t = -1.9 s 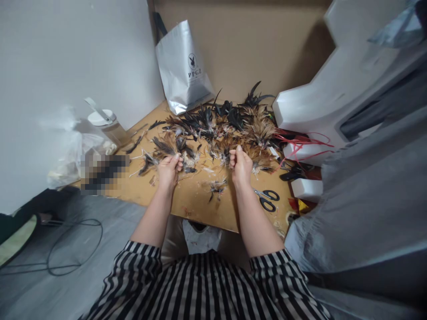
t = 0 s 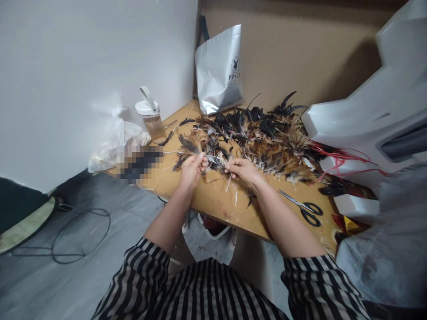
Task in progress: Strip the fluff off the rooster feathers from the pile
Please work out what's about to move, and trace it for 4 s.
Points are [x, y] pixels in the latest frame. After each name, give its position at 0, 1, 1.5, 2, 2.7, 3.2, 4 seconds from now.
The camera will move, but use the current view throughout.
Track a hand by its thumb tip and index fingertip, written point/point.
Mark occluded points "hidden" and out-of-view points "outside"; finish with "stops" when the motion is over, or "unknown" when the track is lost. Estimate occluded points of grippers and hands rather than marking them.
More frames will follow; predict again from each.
brown and black feather tuft: [193, 146] [208, 144] [236, 150] [237, 152] [241, 156] stops
left hand: [203, 155]/[205, 156] [218, 156]/[219, 158] [241, 159]/[242, 159] [241, 164]/[242, 165] [245, 170]/[246, 172] stops
right hand: [225, 166]/[226, 169] [233, 188]/[234, 191] [249, 168]/[248, 170] [243, 168]/[243, 171] [258, 161]/[257, 165] [272, 159]/[269, 160] [257, 165]/[256, 167]

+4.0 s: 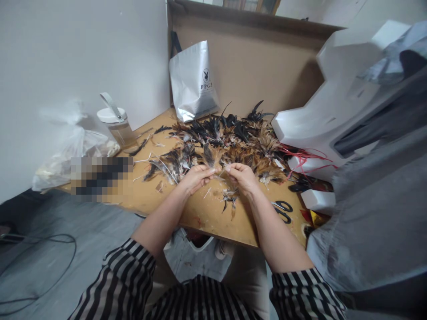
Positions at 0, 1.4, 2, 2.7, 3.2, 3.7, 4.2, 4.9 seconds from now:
brown and black feather tuft: [213, 159] [213, 160] [212, 159] [201, 155] [206, 154] [206, 153] [208, 154] [215, 161]
left hand: [215, 171]/[216, 173] [216, 171]/[216, 175] [217, 171]/[216, 175] [205, 163]/[204, 166] [211, 164]/[212, 169] [210, 163]/[211, 167] [213, 166]/[211, 170] [218, 174]/[217, 176]
right hand: [227, 168]/[227, 170] [218, 171]/[218, 173] [219, 172]/[219, 175] [295, 159]/[288, 162] [225, 177]/[223, 176] [222, 170]/[222, 173] [224, 173]/[224, 177] [222, 174]/[221, 177]

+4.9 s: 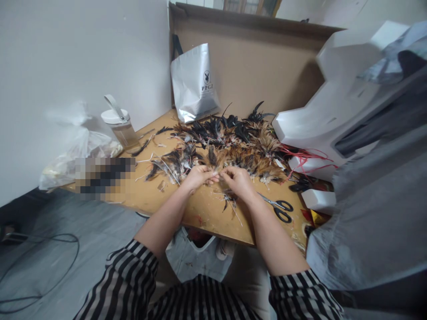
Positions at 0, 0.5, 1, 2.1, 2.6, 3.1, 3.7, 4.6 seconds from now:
brown and black feather tuft: [216, 161] [220, 164] [220, 166] [218, 167] [234, 174] [215, 168] [218, 159] [216, 166]
left hand: [218, 173]/[217, 175] [221, 179]/[219, 182] [214, 181]/[214, 185] [214, 177]/[215, 179] [224, 181]/[224, 183] [213, 178]/[215, 182] [220, 173]/[219, 176] [219, 178]/[219, 180]
right hand: [223, 174]/[221, 177] [222, 174]/[223, 178] [219, 180]/[221, 183] [216, 180]/[216, 183] [226, 175]/[226, 177] [216, 181]/[216, 185] [221, 173]/[221, 175] [217, 173]/[218, 174]

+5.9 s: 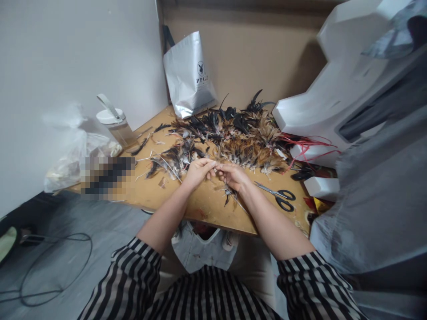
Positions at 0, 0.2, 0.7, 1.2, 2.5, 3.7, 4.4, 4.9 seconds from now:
left hand: [216, 163]/[218, 167] [217, 165]/[217, 167] [220, 170]/[218, 170] [219, 169]/[217, 169] [219, 171]/[218, 166] [215, 166]/[217, 167] [216, 163]/[217, 164] [217, 168]/[218, 166]
right hand: [218, 167]/[217, 168] [219, 166]/[220, 169] [219, 165]/[218, 168] [221, 167]/[217, 164] [221, 168]/[214, 164] [220, 165]/[217, 167] [230, 160]/[227, 162] [222, 163]/[217, 163]

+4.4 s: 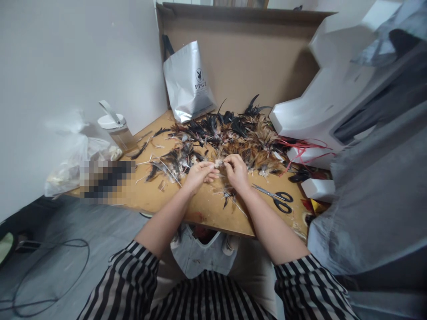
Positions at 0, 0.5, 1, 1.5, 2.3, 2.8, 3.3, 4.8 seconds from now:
brown and black feather tuft: [219, 162] [213, 162] [209, 158] [217, 157] [221, 160] [251, 154] [250, 159] hidden
left hand: [214, 166]/[215, 167] [215, 170]/[216, 169] [211, 166]/[206, 162] [217, 171]/[213, 166] [218, 173]/[216, 171] [213, 166]/[211, 166] [210, 164]/[208, 164] [183, 153]/[188, 154]
right hand: [228, 163]/[225, 165] [220, 166]/[215, 165] [219, 167]/[217, 165] [217, 166]/[219, 168] [217, 168]/[219, 171] [255, 155]/[255, 162] [252, 164]/[254, 166] [219, 171]/[219, 174]

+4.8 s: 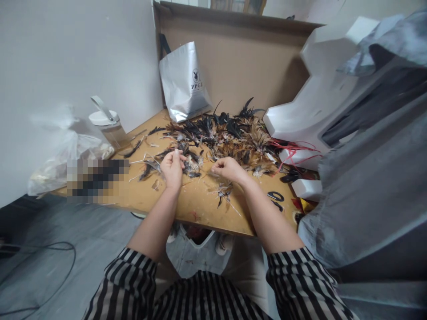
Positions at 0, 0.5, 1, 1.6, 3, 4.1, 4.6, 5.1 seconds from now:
brown feather with pale fluff: [195, 165] [190, 163] [194, 159] [209, 165] [207, 163] [208, 163] [214, 157] [207, 162]
left hand: [178, 152]/[183, 153] [154, 150]/[162, 151] [163, 151]/[169, 153] [188, 153]/[190, 154] [210, 170]/[207, 166] [208, 171]/[208, 171] [204, 165]/[204, 165] [208, 170]/[206, 169]
right hand: [214, 171]/[214, 174] [194, 160]/[195, 160] [199, 162]/[204, 165] [213, 165]/[217, 171] [210, 166]/[209, 169] [207, 163]/[210, 168] [214, 158]/[218, 165] [206, 164]/[208, 168]

